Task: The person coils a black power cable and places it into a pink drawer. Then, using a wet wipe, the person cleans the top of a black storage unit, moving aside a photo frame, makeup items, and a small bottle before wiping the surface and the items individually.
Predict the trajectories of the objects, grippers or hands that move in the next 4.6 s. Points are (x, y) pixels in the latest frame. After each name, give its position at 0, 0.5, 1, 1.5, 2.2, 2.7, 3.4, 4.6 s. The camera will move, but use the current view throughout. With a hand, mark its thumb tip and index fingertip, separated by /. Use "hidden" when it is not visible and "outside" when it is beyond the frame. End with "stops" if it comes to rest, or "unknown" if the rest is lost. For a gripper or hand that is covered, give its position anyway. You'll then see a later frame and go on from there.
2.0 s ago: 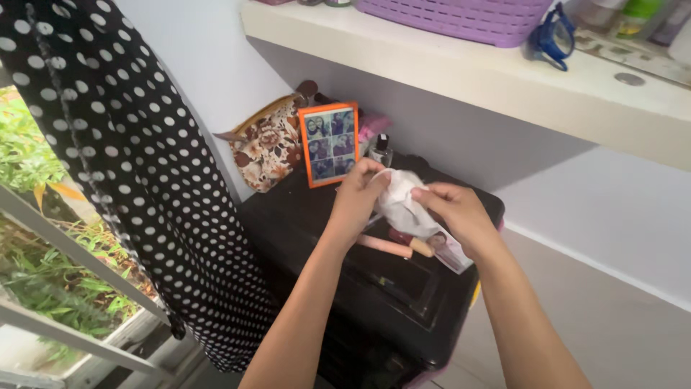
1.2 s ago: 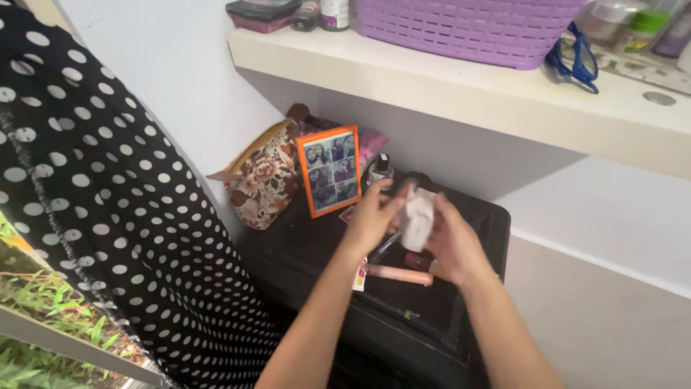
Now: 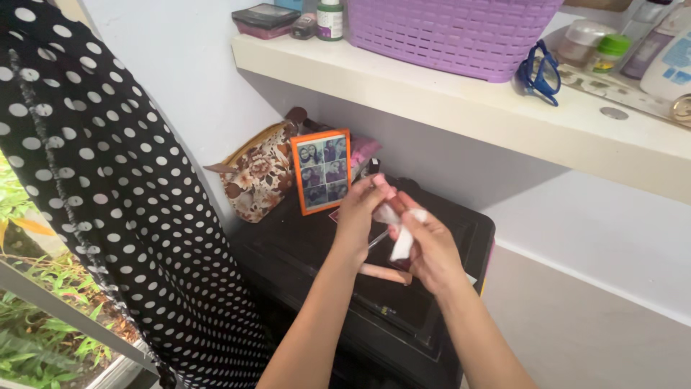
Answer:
white wet wipe: (404, 231) (409, 231) (426, 192) (510, 217) (472, 239) (462, 239) (482, 214) (498, 246)
red lipstick with pink cap: (383, 188) (406, 257) (430, 228) (479, 226) hidden hidden hidden (477, 220)
dark red lip gloss with beige cap: (413, 268) (413, 268) (413, 268) (413, 268) (429, 272) (425, 268) (484, 231) (457, 225)
left hand: (384, 187)/(384, 178) (395, 185)/(402, 186) (428, 208)/(435, 194) (465, 243)/(467, 220) (438, 266)/(430, 242) (399, 268)/(413, 250) (474, 244)/(467, 232) (427, 268)/(414, 254)
right hand: (410, 211)/(397, 194) (417, 216)/(415, 195) (437, 192)/(440, 167) (535, 210)/(521, 198) (493, 225)/(478, 212) (482, 229)/(472, 218) (504, 202)/(492, 202) (521, 234)/(508, 212)

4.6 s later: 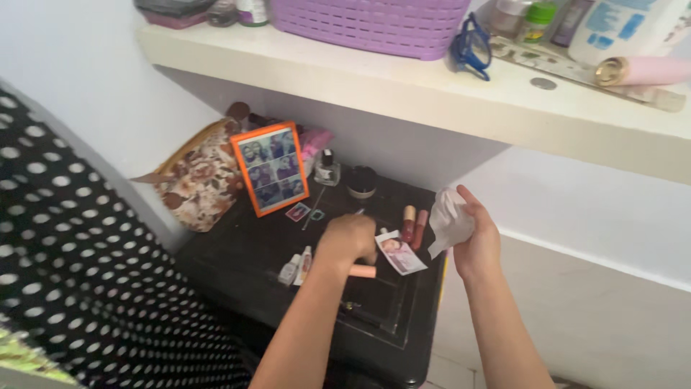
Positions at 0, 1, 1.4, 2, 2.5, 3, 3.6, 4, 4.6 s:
white wet wipe: (449, 220) (378, 193) (385, 198) (401, 181) (362, 217) (331, 233) hidden hidden (356, 182)
peach makeup tube: (360, 270) (361, 201) (375, 197) (371, 181) (355, 191) (301, 215) hidden hidden (332, 182)
left hand: (385, 249)/(372, 237) (378, 208)/(372, 194) (379, 209)/(372, 202) (390, 201)/(388, 192) (359, 180)/(350, 175) (314, 210)/(343, 159) outside/(171, 260) (298, 308)/(330, 218) (325, 173)/(328, 174)
right hand: (468, 207)/(457, 186) (389, 185)/(384, 174) (409, 178)/(394, 169) (410, 177)/(390, 174) (374, 196)/(362, 203) (336, 256)/(368, 242) (382, 259)/(404, 234) (387, 221)/(399, 197) (359, 167)/(358, 159)

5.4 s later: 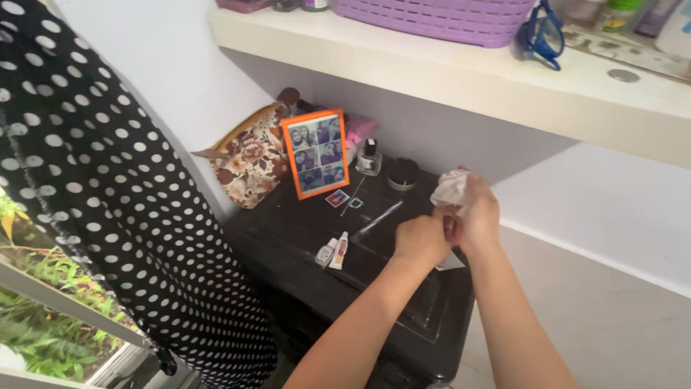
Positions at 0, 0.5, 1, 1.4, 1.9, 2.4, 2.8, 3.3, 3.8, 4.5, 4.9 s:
white wet wipe: (450, 189) (426, 191) (400, 188) (424, 171) (416, 186) (453, 217) (460, 212) (446, 209) (413, 205) (416, 181) (435, 186)
peach makeup tube: (439, 214) hidden hidden hidden hidden hidden (424, 229) stops
clear purple pen: (377, 220) (396, 222) (422, 176) (423, 187) (430, 170) (442, 202) (443, 220) (444, 242) stops
small white tube with red label: (339, 251) (339, 251) (339, 251) (339, 251) (339, 251) (339, 251) (339, 251) (338, 246) (386, 206) (405, 178) (408, 190)
left hand: (450, 230)/(441, 212) (375, 227)/(370, 219) (411, 204)/(406, 203) (409, 202)/(407, 204) (423, 207)/(416, 203) (442, 231)/(421, 219) (447, 257)/(435, 199) (335, 238)/(312, 220) (385, 198)/(383, 199) (408, 201)/(396, 171) (406, 175)/(409, 175)
right hand: (474, 177)/(457, 169) (451, 178)/(439, 179) (420, 173)/(405, 179) (439, 166)/(423, 167) (428, 181)/(418, 190) (454, 199)/(449, 215) (473, 190)/(461, 202) (459, 187)/(446, 198) (440, 184)/(409, 182) (414, 188)/(407, 178) (443, 191)/(435, 184)

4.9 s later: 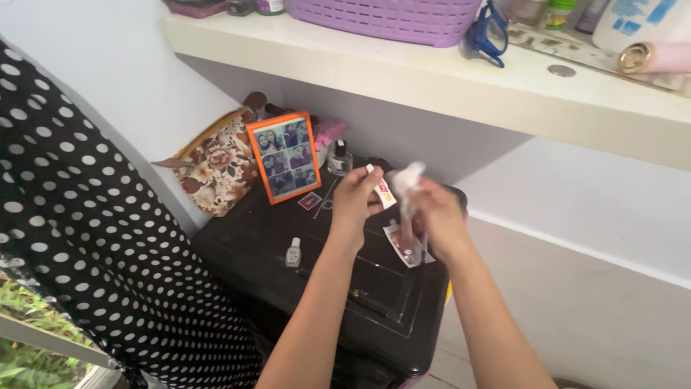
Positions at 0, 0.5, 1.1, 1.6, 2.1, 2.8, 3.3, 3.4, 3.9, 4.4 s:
white wet wipe: (407, 184) (452, 194) (407, 193) (388, 190) (450, 192) (438, 202) (485, 194) (478, 194) (415, 185) (478, 182)
small white tube with red label: (381, 188) (421, 229) hidden hidden (436, 235) hidden hidden hidden hidden hidden
small white glue bottle: (293, 253) (293, 253) (341, 213) (381, 182) (416, 178) (408, 235) stops
thin metal stick: (324, 199) (324, 199) (324, 199) (324, 199) (324, 199) (324, 199) (324, 199) (318, 183) (412, 172) (414, 197)
left hand: (380, 175)/(382, 174) (426, 215)/(415, 209) (292, 246)/(283, 237) (384, 190)/(384, 169) (407, 172)/(405, 161) (310, 202)/(306, 203) (323, 211)/(308, 204) (328, 199)/(310, 192) (415, 212)/(405, 207) (401, 233)/(397, 238)
right hand: (415, 189)/(408, 182) (456, 196)/(447, 189) (415, 190)/(400, 187) (395, 186)/(383, 178) (450, 189)/(444, 183) (442, 197)/(434, 193) (493, 190)/(481, 184) (487, 188)/(472, 183) (418, 184)/(404, 185) (483, 173)/(472, 168)

